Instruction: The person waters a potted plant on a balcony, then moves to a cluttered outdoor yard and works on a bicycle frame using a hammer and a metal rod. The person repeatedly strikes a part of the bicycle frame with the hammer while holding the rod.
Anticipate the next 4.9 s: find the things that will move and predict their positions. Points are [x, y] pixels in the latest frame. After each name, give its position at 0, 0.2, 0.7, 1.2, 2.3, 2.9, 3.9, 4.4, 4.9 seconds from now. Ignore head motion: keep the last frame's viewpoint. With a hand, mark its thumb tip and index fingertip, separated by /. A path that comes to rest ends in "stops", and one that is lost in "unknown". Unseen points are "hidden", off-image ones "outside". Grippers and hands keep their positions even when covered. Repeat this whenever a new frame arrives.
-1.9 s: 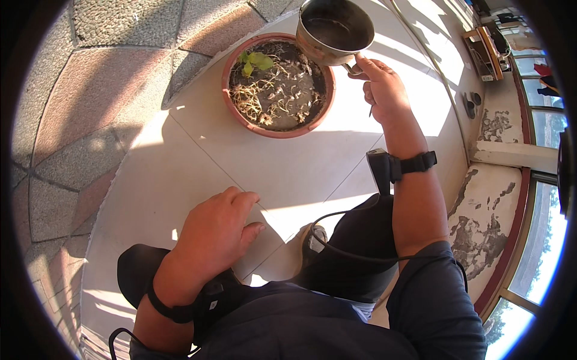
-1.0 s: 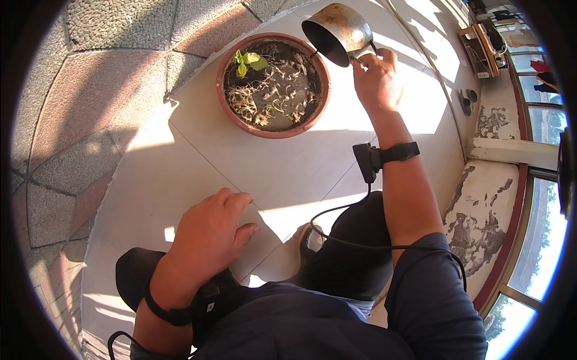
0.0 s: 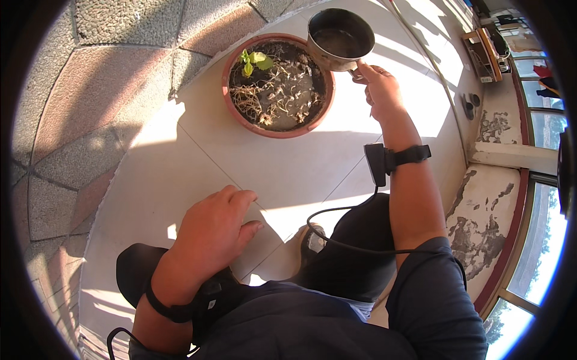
metal mug with handle: [340, 39] [342, 39] [340, 41] [338, 41] [318, 142] [208, 144] [204, 140] [204, 140] hidden
short thin metal rod: hidden [369, 112] [370, 112] [369, 112] hidden [274, 299] hidden hidden hidden
left hand: [255, 227]/[250, 201] [254, 226]/[251, 201] [256, 227]/[252, 202] [255, 228]/[252, 203] [301, 297]/[291, 277] [283, 314]/[274, 297] unknown
right hand: [359, 61]/[355, 70] [361, 59]/[356, 71] [362, 59]/[356, 71] [360, 60]/[354, 72] [325, 193]/[320, 200] [229, 178]/[233, 182] unknown

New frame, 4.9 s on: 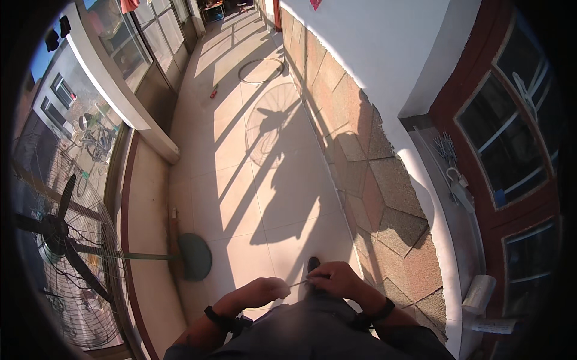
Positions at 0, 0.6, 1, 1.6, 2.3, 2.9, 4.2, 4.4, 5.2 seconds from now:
short thin metal rod: [300, 283] [235, 125] [244, 66] hidden hidden hidden hidden hidden hidden
aluminium screen door leaf: hidden [161, 43] [161, 43] [161, 43] [161, 43] [145, 41] [125, 69] stops
left hand: [287, 291]/[288, 291] [227, 122]/[227, 128] [205, 99]/[203, 104] [187, 71]/[187, 76] [174, 30]/[173, 30] [155, 24]/[154, 22] [111, 59]/[108, 58] unknown
right hand: [312, 283]/[309, 278] [244, 124]/[245, 127] [246, 66]/[248, 66] [254, 49]/[254, 51] [230, 26]/[230, 28] [199, 31]/[199, 32] [149, 60]/[150, 62] [143, 65]/[143, 67] [136, 79]/[137, 79]

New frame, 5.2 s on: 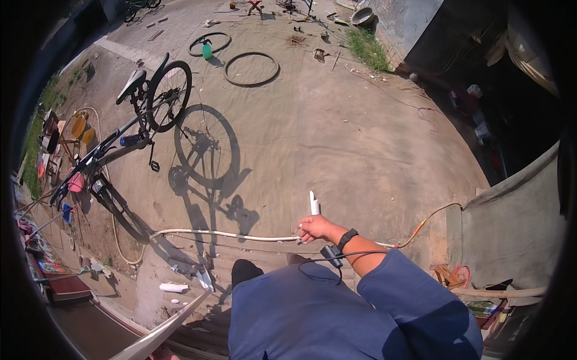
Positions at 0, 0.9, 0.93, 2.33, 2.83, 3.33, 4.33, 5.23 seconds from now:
aluminium screen door leaf: [108, 331] hidden hidden hidden hidden hidden hidden outside
left hand: [83, 307]/[75, 306] [188, 130]/[189, 135] [189, 124]/[191, 129] [249, 16]/[249, 20] outside/[250, 2] outside outside outside
right hand: [300, 225]/[298, 230] [340, 129]/[338, 132] [341, 127]/[340, 130] [312, 14]/[311, 16] [306, 6]/[305, 8] outside outside outside

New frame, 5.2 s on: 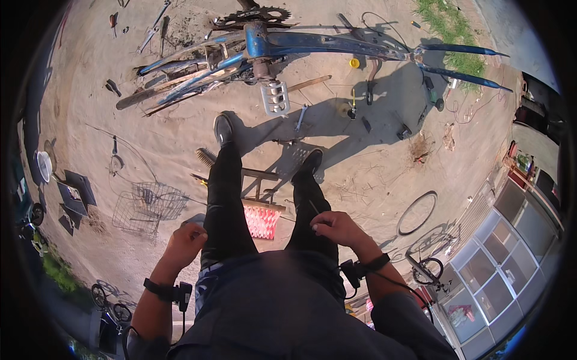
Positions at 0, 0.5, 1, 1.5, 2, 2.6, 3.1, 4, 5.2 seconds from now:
short thin metal rod: [316, 210] [341, 202] [329, 194] [306, 188] [309, 181] hidden hidden hidden hidden
left hand: [206, 237]/[205, 236] [225, 229]/[223, 228] [202, 230]/[202, 228] [181, 230]/[181, 227] [119, 213]/[104, 210] [122, 276]/[116, 280] [111, 280]/[104, 286] [354, 237]/[376, 191] [388, 274]/[399, 268]
right hand: [317, 228]/[313, 224] [334, 220]/[332, 207] [335, 209]/[331, 196] [313, 193]/[309, 183] [307, 184]/[303, 177] [313, 169]/[310, 164] [328, 171]/[326, 165] [369, 244]/[363, 238] [275, 261]/[274, 255]

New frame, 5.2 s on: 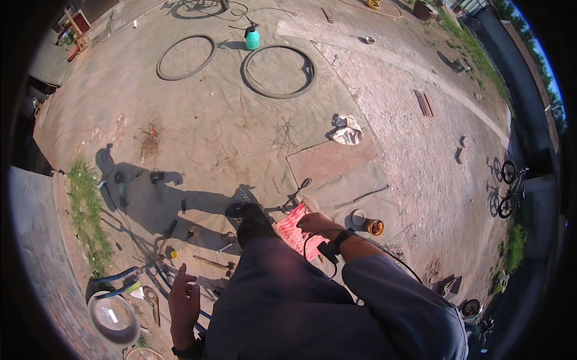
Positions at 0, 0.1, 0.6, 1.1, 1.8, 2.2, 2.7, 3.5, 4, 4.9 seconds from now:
left hand: [194, 287]/[184, 265] [194, 287]/[184, 265] [192, 287]/[180, 264] [192, 286]/[176, 264] [192, 288]/[171, 268] [190, 271]/[173, 255] [163, 243]/[154, 240] [98, 103]/[98, 108] [97, 74]/[96, 81] [118, 11]/[117, 14]
right hand: [302, 225]/[299, 227] [301, 226]/[299, 228] [300, 228]/[303, 227] [297, 219]/[301, 220] [292, 210]/[294, 208] [302, 201]/[300, 201] [233, 120]/[237, 125] [180, 42]/[182, 47] [151, 12]/[151, 15] outside

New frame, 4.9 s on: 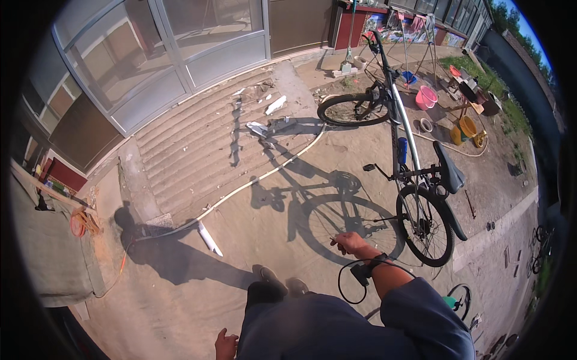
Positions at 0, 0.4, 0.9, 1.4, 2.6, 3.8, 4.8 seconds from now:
aluminium screen door leaf: [126, 63] [126, 63] [126, 63] [126, 63] [69, 148] [76, 78] hidden
left hand: [235, 339]/[230, 333] [175, 201]/[171, 198] [164, 69]/[160, 69] [160, 38]/[155, 38] [138, 116]/[142, 119] [101, 81]/[105, 84] [94, 86]/[98, 86]
right hand: [334, 240]/[332, 245] [300, 171]/[303, 176] [253, 81]/[255, 85] [221, 51]/[223, 55] [142, 70]/[144, 73] [136, 49]/[137, 50] [101, 71]/[102, 73]

